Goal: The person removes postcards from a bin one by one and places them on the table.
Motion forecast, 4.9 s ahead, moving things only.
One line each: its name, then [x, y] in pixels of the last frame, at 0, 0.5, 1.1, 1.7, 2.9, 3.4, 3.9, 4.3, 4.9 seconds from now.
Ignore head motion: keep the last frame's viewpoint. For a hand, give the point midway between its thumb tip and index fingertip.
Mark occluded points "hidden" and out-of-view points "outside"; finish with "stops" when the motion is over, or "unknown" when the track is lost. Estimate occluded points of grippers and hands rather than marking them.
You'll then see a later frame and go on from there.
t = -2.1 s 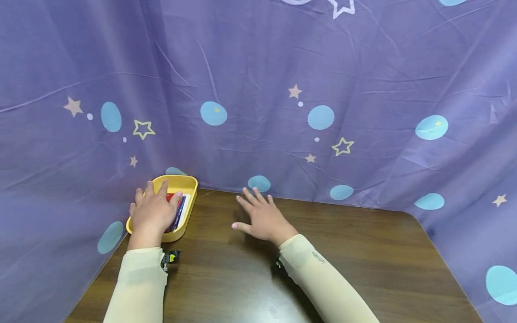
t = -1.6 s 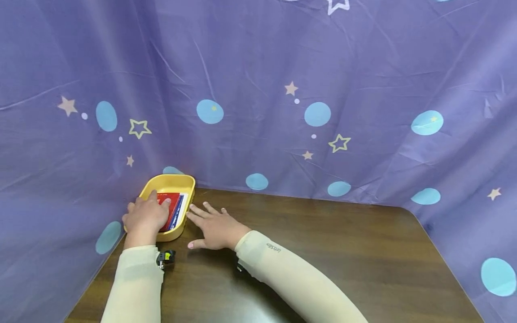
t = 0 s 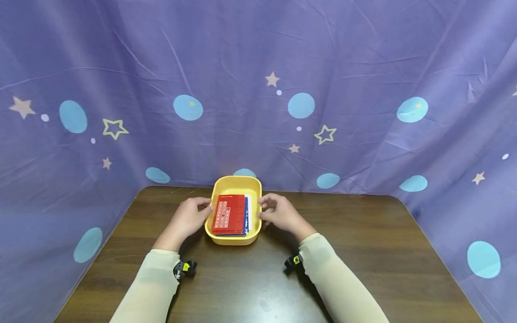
red postcard with small boxed text: [229, 214] [229, 214] [229, 214] [229, 214] [229, 214] [231, 215] [231, 216] [233, 213] [252, 193]
right hand: [252, 211] [263, 208] [259, 212] [260, 212] [236, 199] [232, 203] [235, 212] [237, 204] [255, 187]

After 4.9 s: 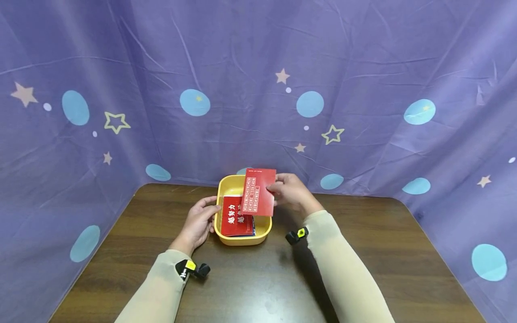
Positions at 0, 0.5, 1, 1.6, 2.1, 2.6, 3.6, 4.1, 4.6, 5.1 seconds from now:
red postcard with small boxed text: [258, 192] [295, 197] [293, 215] [288, 216] [287, 217] [289, 219] [288, 220] [297, 218] stops
right hand: [260, 186] [294, 195] [292, 210] [289, 212] [289, 213] [287, 211] [287, 211] [286, 203] [245, 191] [233, 203]

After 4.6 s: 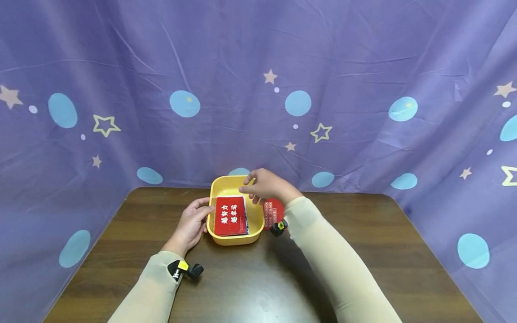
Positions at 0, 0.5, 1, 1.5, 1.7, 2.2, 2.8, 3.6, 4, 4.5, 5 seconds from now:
red postcard with large white characters: [230, 215] [230, 215] [230, 216] [230, 214] [231, 209] [247, 195] [286, 197] [279, 212] stops
right hand: [237, 190] [225, 203] [227, 207] [231, 207] [231, 200] [246, 189] [285, 193] [283, 209] [282, 209] [277, 208] [277, 208]

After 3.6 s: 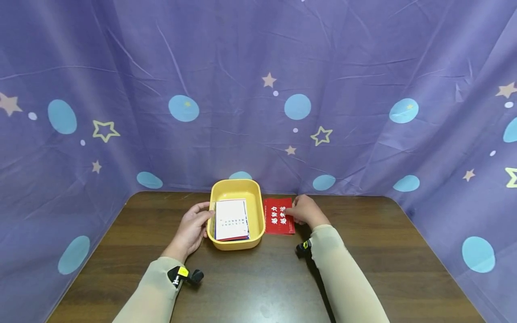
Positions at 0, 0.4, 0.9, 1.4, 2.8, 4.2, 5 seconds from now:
right hand: [284, 213] [282, 213] [278, 212] [278, 212] [229, 194] [229, 204] [233, 205]

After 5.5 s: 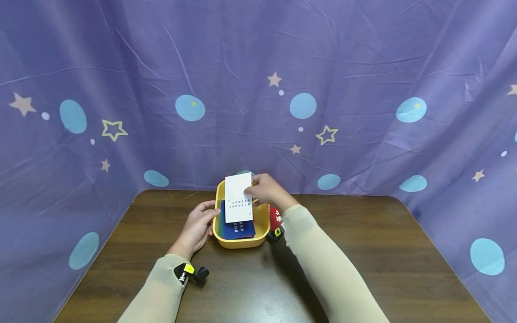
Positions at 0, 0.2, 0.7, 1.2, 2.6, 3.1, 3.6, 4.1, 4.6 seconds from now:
white postcard: [238, 197] [251, 192] [291, 193] [291, 206] [290, 212] [291, 215] [292, 215] [285, 214] [285, 214]
right hand: [239, 193] [254, 189] [290, 192] [292, 203] [291, 212] [292, 212] [292, 211] [287, 204] [256, 194]

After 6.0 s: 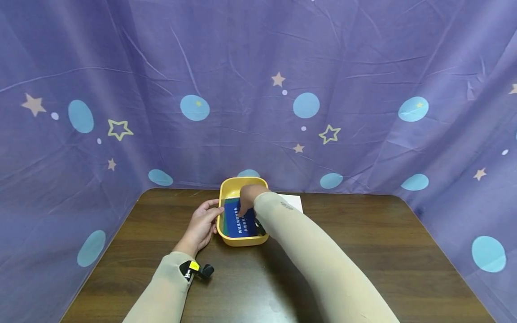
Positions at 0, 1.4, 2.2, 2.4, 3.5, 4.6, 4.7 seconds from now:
blue postcard: [243, 217] [287, 199] [300, 202] [299, 204] [293, 211] stops
right hand: [238, 212] [284, 192] [300, 196] [299, 199] [295, 206] stops

